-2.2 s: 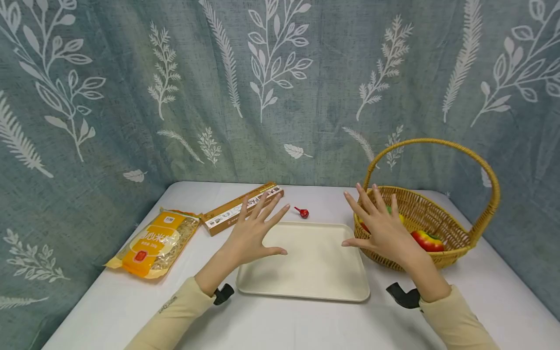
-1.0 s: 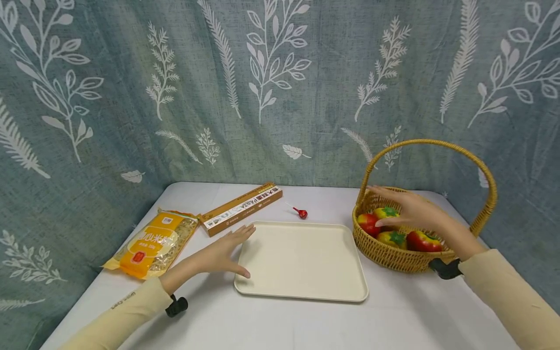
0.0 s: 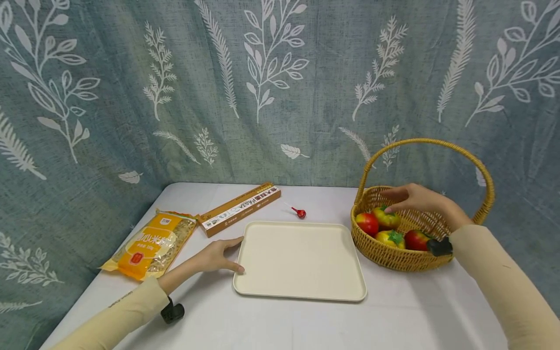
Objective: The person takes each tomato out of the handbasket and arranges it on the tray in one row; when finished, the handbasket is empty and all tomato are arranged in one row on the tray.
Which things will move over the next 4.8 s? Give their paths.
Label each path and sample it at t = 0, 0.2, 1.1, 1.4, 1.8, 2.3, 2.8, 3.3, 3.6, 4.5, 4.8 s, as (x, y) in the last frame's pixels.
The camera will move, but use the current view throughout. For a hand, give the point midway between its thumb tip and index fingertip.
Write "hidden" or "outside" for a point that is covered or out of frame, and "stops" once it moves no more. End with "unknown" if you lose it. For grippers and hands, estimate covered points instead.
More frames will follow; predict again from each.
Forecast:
red and yellow tomato: (386, 217) (386, 217) (386, 217) (384, 216) (384, 216) (387, 212) (392, 209) (393, 204) (389, 204) (350, 208) (333, 214)
right hand: (385, 201) (386, 201) (386, 208) (386, 210) (388, 212) (391, 206) (395, 204) (398, 199) (396, 200) (359, 206) (343, 210)

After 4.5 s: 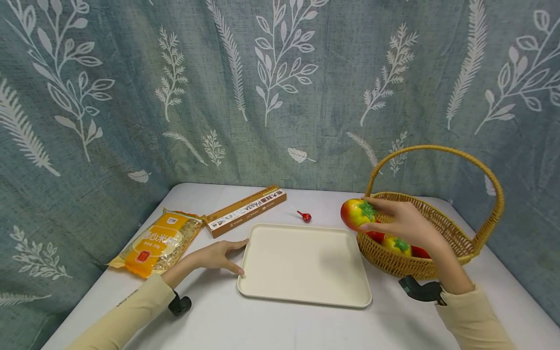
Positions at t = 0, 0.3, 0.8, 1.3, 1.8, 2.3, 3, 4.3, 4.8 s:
red and yellow tomato: (358, 214) (341, 219) (318, 225) (299, 231) (283, 236) (270, 244) (262, 247) stops
right hand: (366, 211) (349, 215) (326, 222) (308, 226) (292, 232) (280, 238) (272, 241) stops

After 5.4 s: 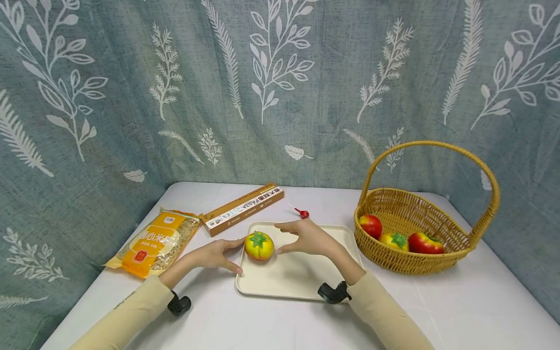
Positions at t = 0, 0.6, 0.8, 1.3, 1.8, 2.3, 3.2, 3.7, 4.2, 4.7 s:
right hand: (282, 236) (307, 236) (314, 236) (332, 238) (356, 229) (368, 222) (368, 216) (367, 219) (371, 219) (375, 215)

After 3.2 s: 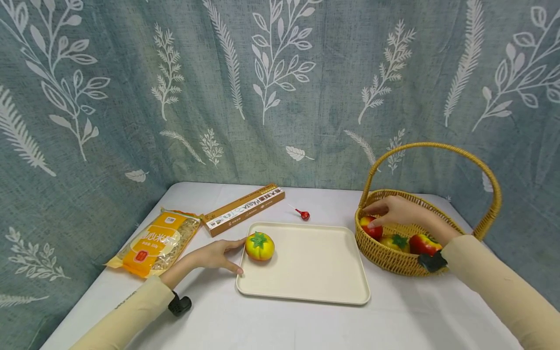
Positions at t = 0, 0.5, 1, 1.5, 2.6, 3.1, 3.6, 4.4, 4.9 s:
red and yellow tomato: (371, 227) (371, 227) (372, 225) (376, 222) (375, 211) (350, 219) (333, 224) (304, 240) (294, 247)
right hand: (369, 217) (368, 220) (372, 220) (376, 216) (383, 208) (361, 216) (344, 221) (314, 236) (305, 242)

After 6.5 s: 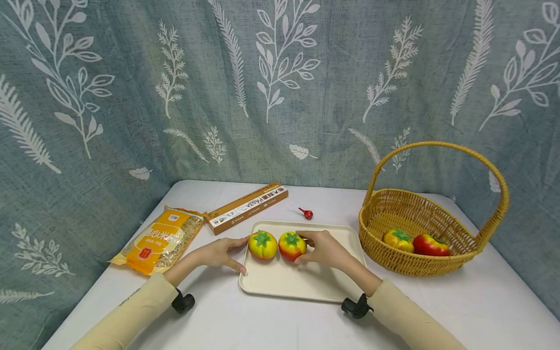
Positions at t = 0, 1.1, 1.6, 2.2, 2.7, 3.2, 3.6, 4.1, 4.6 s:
right hand: (301, 244) (307, 243) (320, 247) (339, 232) (362, 218) (380, 212) (389, 212) (392, 216) (394, 221)

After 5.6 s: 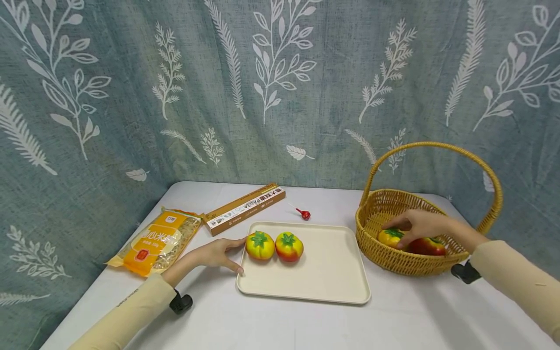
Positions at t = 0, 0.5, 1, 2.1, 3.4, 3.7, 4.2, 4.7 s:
red and yellow tomato: (391, 238) (390, 237) (390, 232) (386, 218) (363, 219) (355, 221) (338, 230) (324, 237)
right hand: (391, 234) (389, 233) (389, 225) (388, 212) (368, 215) (360, 217) (342, 226) (328, 232)

